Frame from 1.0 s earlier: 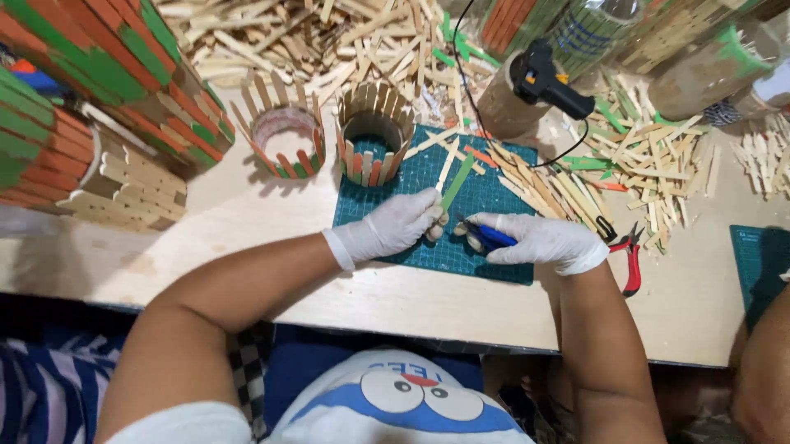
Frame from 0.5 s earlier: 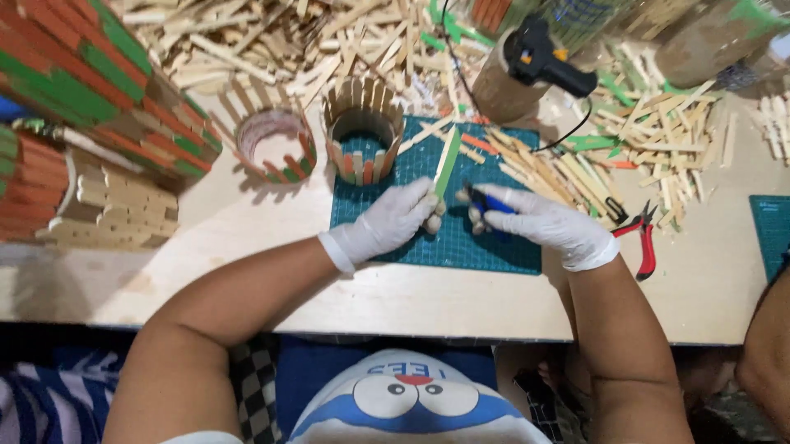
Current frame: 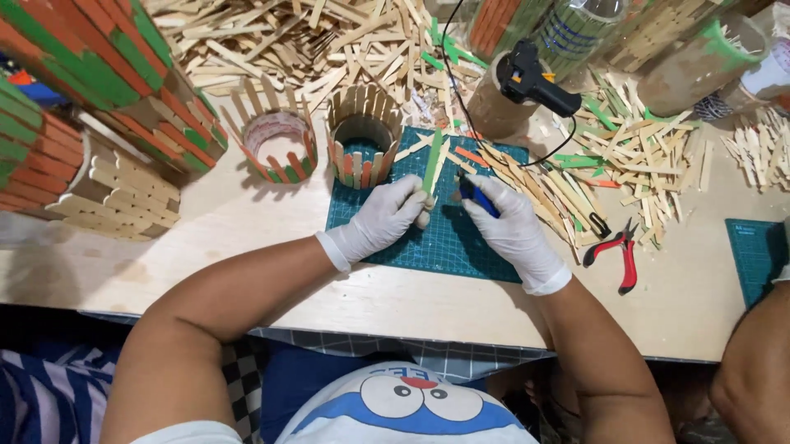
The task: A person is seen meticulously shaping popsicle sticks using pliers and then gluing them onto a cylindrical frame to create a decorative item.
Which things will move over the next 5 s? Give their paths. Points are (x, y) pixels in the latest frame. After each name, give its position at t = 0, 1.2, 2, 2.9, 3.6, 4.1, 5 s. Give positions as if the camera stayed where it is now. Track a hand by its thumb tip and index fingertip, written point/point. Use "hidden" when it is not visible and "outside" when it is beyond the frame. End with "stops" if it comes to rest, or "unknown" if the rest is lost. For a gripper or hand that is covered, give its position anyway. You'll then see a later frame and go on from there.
blue-handled cutting pliers: (478, 196) (480, 212) (462, 224) (462, 222) (459, 214) (458, 211) (454, 209)
right hand: (455, 202)/(459, 174) (467, 231)/(475, 213) (460, 242)/(454, 216) (455, 240)/(444, 202) (457, 225)/(442, 199) (462, 217)/(448, 206) (448, 212)/(446, 211)

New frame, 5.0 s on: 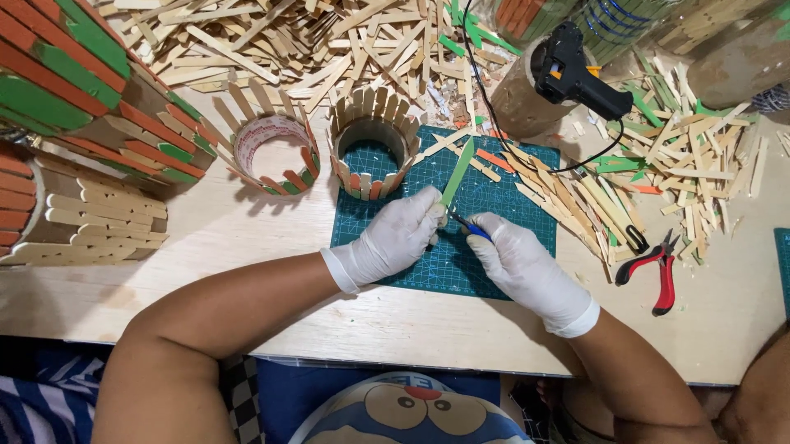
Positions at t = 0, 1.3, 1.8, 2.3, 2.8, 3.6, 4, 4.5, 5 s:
green popsicle stick: (456, 175) (473, 187) (480, 194) (481, 197) (480, 198) stops
blue-handled cutting pliers: (475, 229) (499, 245) (496, 236) (493, 238) (492, 238) (499, 235) (493, 237) stops
left hand: (445, 208)/(443, 223) (448, 215)/(450, 231) (449, 216)/(452, 235) (449, 219)/(447, 237) (448, 219)/(441, 235) (446, 218)/(440, 236) stops
right hand: (469, 234)/(466, 229) (492, 251)/(502, 250) (490, 239)/(499, 244) (485, 239)/(494, 244) (483, 241)/(491, 243) (482, 239)/(488, 227) (475, 241)/(477, 227) (471, 243)/(473, 229) (480, 244)/(474, 226)

